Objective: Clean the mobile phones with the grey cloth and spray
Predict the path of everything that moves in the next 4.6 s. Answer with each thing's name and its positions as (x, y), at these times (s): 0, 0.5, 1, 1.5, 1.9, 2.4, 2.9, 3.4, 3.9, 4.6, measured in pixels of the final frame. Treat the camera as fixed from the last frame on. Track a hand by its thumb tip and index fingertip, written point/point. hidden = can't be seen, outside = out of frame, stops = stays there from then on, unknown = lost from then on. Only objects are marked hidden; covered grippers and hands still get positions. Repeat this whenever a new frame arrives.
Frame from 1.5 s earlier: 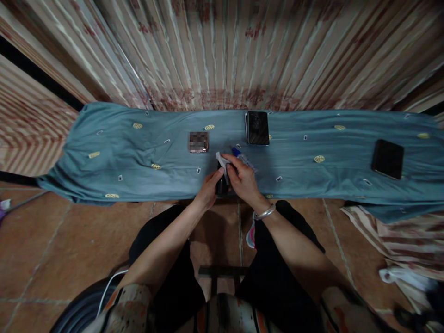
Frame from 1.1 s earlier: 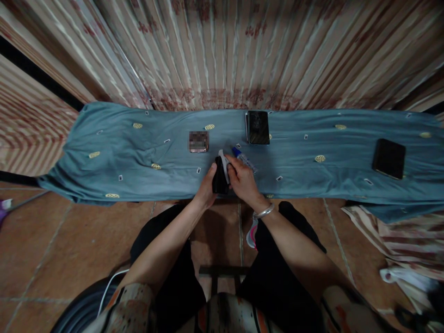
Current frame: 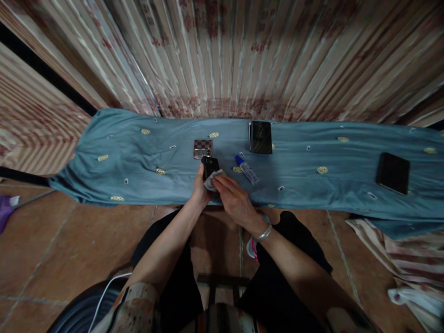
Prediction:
black mobile phone: (212, 172) (216, 179) (211, 191) (209, 186) (202, 178) (203, 177) (205, 174) (204, 176) (208, 180) (214, 187)
grey cloth: (212, 181) (221, 175) (208, 176) (215, 174) (210, 186) (210, 189) (204, 186) (210, 185) (210, 188) (217, 181)
left hand: (201, 164)/(214, 168) (208, 167)/(219, 168) (206, 176)/(214, 174) (199, 176)/(210, 174) (191, 169)/(201, 170) (191, 166)/(203, 170) (196, 167)/(207, 173) (194, 168)/(205, 169) unknown
right hand: (220, 191)/(207, 181) (229, 184)/(217, 172) (219, 183)/(205, 171) (222, 182)/(209, 172) (219, 191)/(204, 181) (214, 190)/(206, 184) (209, 192)/(200, 184) (216, 190)/(207, 182) (217, 187)/(205, 176) (222, 180)/(214, 168)

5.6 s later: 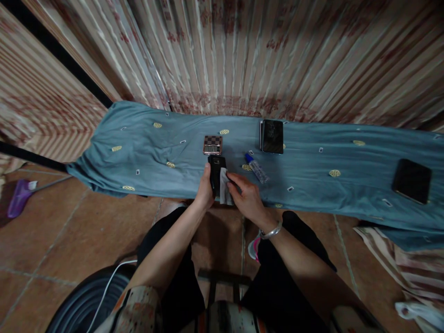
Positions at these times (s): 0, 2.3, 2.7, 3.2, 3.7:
black mobile phone: (216, 175) (225, 168) (229, 192) (230, 184) (224, 179)
grey cloth: (224, 186) (222, 186) (229, 178) (237, 176) (231, 176)
left hand: (208, 161)/(222, 166) (225, 174)/(224, 173) (231, 176)/(234, 174) (232, 174)/(234, 179) (219, 168)/(225, 167)
right hand: (229, 183)/(221, 175) (228, 186)/(217, 173) (237, 178)/(226, 165) (241, 172)/(231, 166) (236, 176)/(229, 166)

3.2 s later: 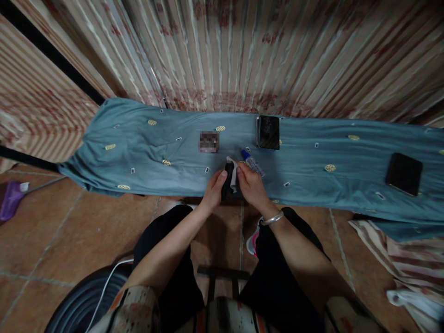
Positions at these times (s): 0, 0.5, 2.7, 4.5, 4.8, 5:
black mobile phone: (227, 180) (220, 176) (218, 170) hidden (222, 182) (227, 185)
grey cloth: (233, 173) (227, 173) (220, 184) (224, 183) (223, 182) (229, 171)
left hand: (228, 170)/(231, 175) (216, 165)/(221, 164) (216, 168)/(223, 170) unknown
right hand: (238, 169)/(228, 163) (233, 172)/(226, 163) (225, 183)/(214, 166) (227, 182)/(214, 173) (228, 180)/(214, 172) (234, 174)/(221, 163)

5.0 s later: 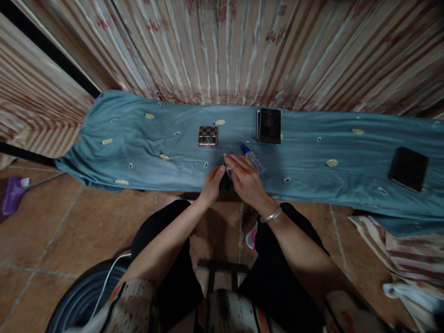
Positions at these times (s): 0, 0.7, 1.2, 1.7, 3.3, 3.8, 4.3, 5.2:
black mobile phone: (225, 180) (223, 174) (218, 171) (215, 168) (218, 172) (214, 163) (216, 167) (219, 174)
grey cloth: (228, 166) (230, 168) (226, 170) (223, 180) (222, 164) (212, 172) (207, 180) (223, 166)
left hand: (226, 164)/(227, 171) (220, 160)/(225, 166) (211, 156)/(219, 160) (207, 152)/(215, 161) (214, 158)/(221, 158) (205, 153)/(214, 160) unknown
right hand: (233, 169)/(219, 158) (232, 168)/(224, 153) (229, 173)/(220, 160) (225, 178)/(215, 169) (225, 174)/(217, 154) (219, 184)/(205, 165) (216, 190)/(201, 173) (228, 172)/(219, 155)

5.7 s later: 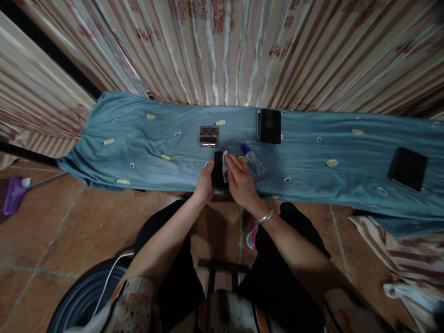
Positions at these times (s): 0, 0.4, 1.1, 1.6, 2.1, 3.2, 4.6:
black mobile phone: (219, 171) (212, 167) (206, 161) (213, 162) hidden (219, 172) (211, 164)
grey cloth: (225, 166) (218, 172) (210, 179) (213, 178) (218, 172) (226, 161) (212, 180)
left hand: (214, 157)/(222, 158) (202, 152)/(214, 157) (194, 148)/(209, 151) (204, 151)/(217, 159) unknown
right hand: (229, 172)/(221, 155) (223, 180)/(212, 163) (218, 191)/(204, 174) (218, 188)/(205, 170) (223, 180)/(213, 162) (230, 171)/(221, 155) (218, 188)/(205, 174)

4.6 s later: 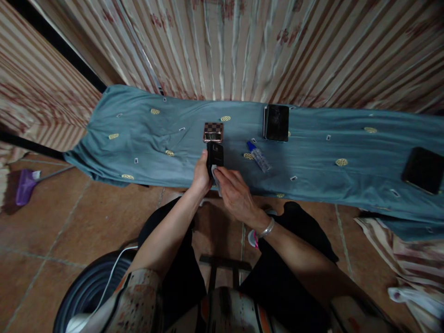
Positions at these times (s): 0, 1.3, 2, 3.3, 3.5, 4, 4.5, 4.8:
black mobile phone: (215, 160) (224, 172) (222, 168) (228, 172) (227, 172) (227, 170) stops
grey cloth: (216, 177) (227, 161) (228, 164) (233, 166) (233, 166) (234, 166) (230, 169) (230, 167)
left hand: (204, 146)/(214, 152) (220, 158)/(227, 157) (216, 156)/(223, 157) (224, 157)/(231, 159) (224, 157)/(230, 160) (222, 155)/(229, 159) stops
right hand: (222, 184)/(209, 170) (233, 171)/(221, 155) (234, 172)/(222, 158) (239, 168)/(226, 158) (239, 167)/(226, 158) (240, 167)/(228, 158) (236, 170)/(224, 162) (236, 171)/(224, 161)

